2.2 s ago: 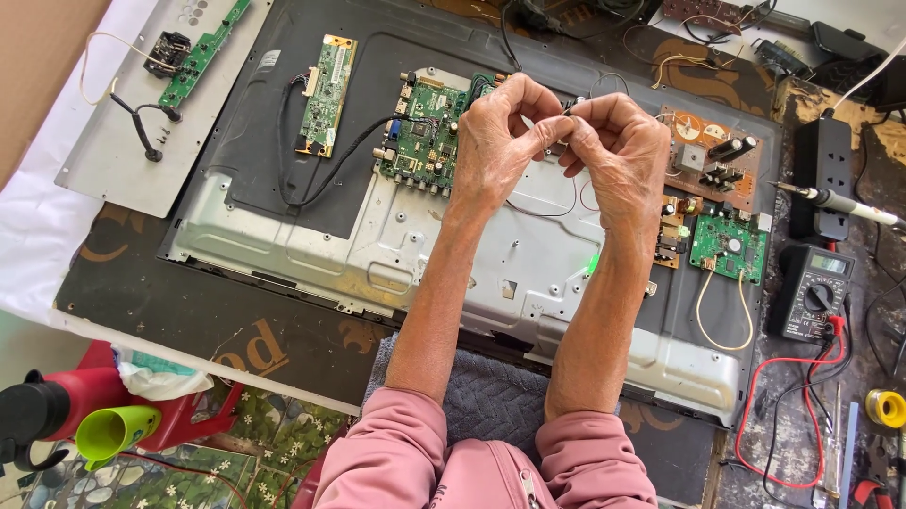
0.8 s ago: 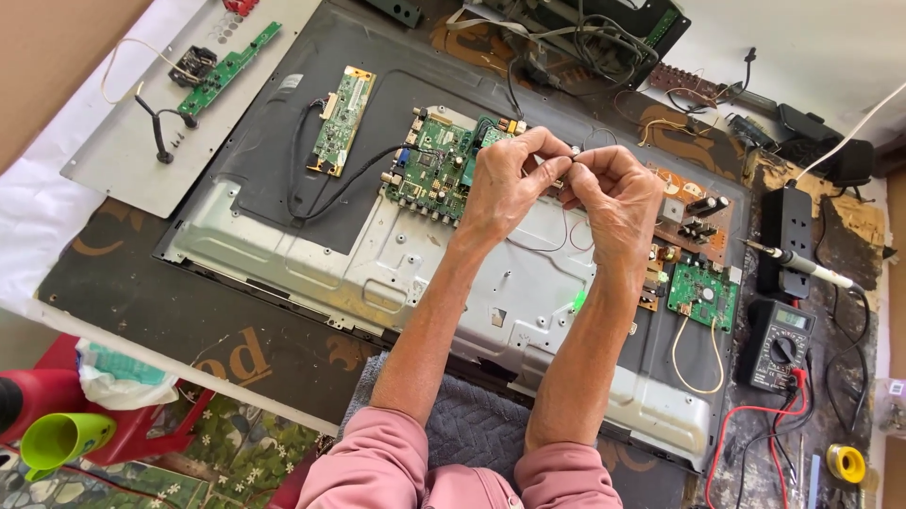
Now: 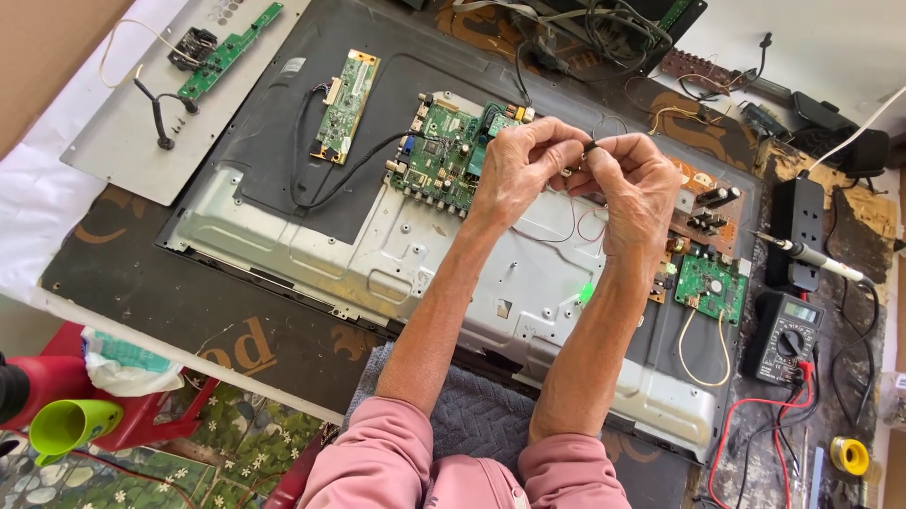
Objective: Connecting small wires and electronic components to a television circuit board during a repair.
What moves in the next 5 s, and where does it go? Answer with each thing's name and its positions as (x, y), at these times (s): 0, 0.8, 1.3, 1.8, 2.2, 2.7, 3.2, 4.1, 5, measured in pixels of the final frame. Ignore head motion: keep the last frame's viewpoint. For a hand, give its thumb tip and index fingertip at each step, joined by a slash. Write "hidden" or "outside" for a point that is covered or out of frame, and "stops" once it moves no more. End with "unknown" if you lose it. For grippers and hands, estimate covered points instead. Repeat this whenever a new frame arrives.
left hand: (582, 157)/(588, 148) (571, 150)/(573, 151) (581, 155)/(571, 168) (574, 152)/(570, 159) (571, 148)/(567, 150) (580, 159)/(574, 156) (580, 155)/(574, 155) (578, 160)/(573, 163) (569, 151)/(566, 154)

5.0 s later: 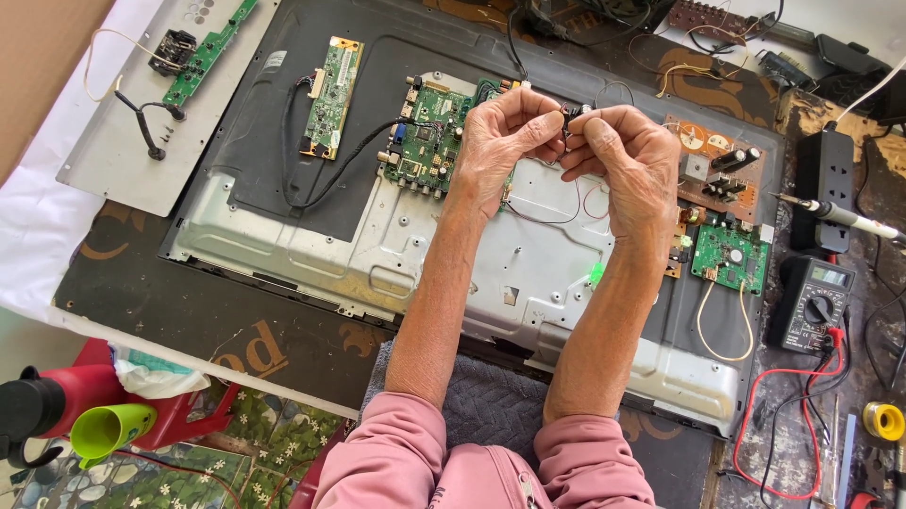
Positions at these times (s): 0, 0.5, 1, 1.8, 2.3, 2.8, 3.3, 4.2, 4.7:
left hand: (562, 118)/(560, 121) (568, 119)/(569, 123) (565, 115)/(562, 118) (574, 125)/(567, 126) (570, 117)/(573, 123) (579, 126)/(572, 123) (569, 117)/(571, 121) (569, 132)/(564, 145) (571, 134)/(567, 149)

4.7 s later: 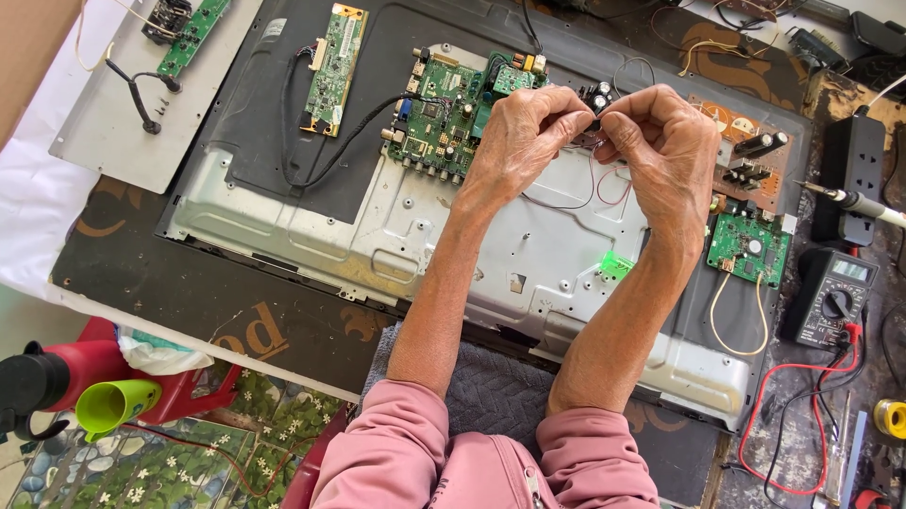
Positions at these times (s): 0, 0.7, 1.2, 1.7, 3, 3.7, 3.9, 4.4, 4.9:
thin red and black wires: (592, 192) (591, 191) (594, 191) (594, 186) (560, 191) (562, 194) (567, 179) (565, 179) (562, 186)
left hand: (589, 116)/(584, 132) (585, 129)/(581, 134) (597, 140)/(589, 136) (594, 111)/(592, 110) (518, 69)/(539, 65) (528, 71)/(546, 70) (533, 65)/(551, 67) stops
right hand: (606, 116)/(607, 122) (609, 120)/(607, 122) (603, 132)/(606, 131) (626, 155)/(621, 140) (588, 177)/(590, 162) (587, 158)/(581, 154) (575, 155)/(570, 156) (593, 135)/(572, 135) (585, 156)/(582, 143)

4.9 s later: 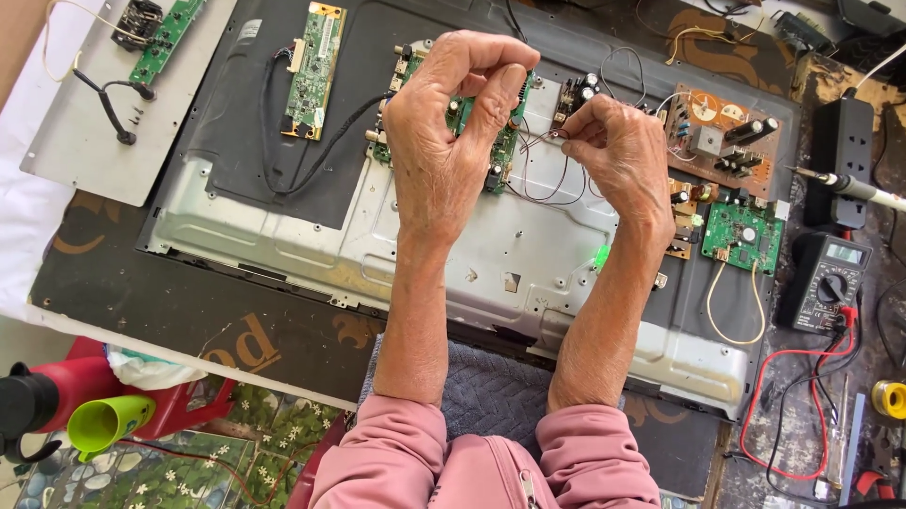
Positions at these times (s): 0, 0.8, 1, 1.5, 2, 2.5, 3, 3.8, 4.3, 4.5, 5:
right hand: (570, 152)/(567, 139) (594, 170)/(580, 167) (596, 171)/(581, 166) (593, 172)/(573, 165) (590, 156)/(567, 145) (594, 162)/(586, 152) (619, 189)/(602, 181) (579, 163)/(578, 147) (573, 180)/(563, 175) (576, 183)/(565, 176) (579, 195)/(570, 192)

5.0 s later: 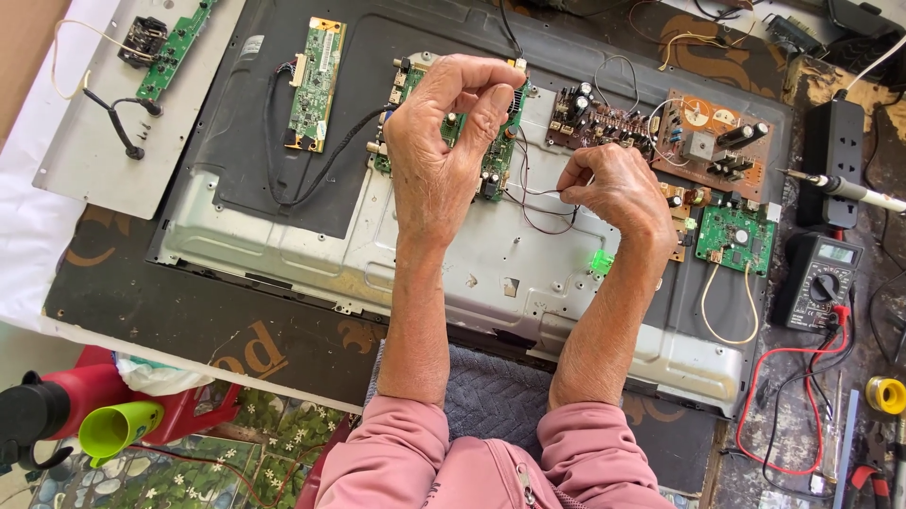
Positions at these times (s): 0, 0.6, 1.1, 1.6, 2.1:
left hand: (501, 84)/(517, 86) (501, 83)/(518, 86) (507, 84)/(525, 89) (501, 84)/(519, 85) (448, 69)/(454, 71)
right hand: (575, 200)/(566, 197) (575, 197)/(561, 197) (573, 201)/(564, 198) (569, 198)/(558, 195) (583, 150)/(580, 150)

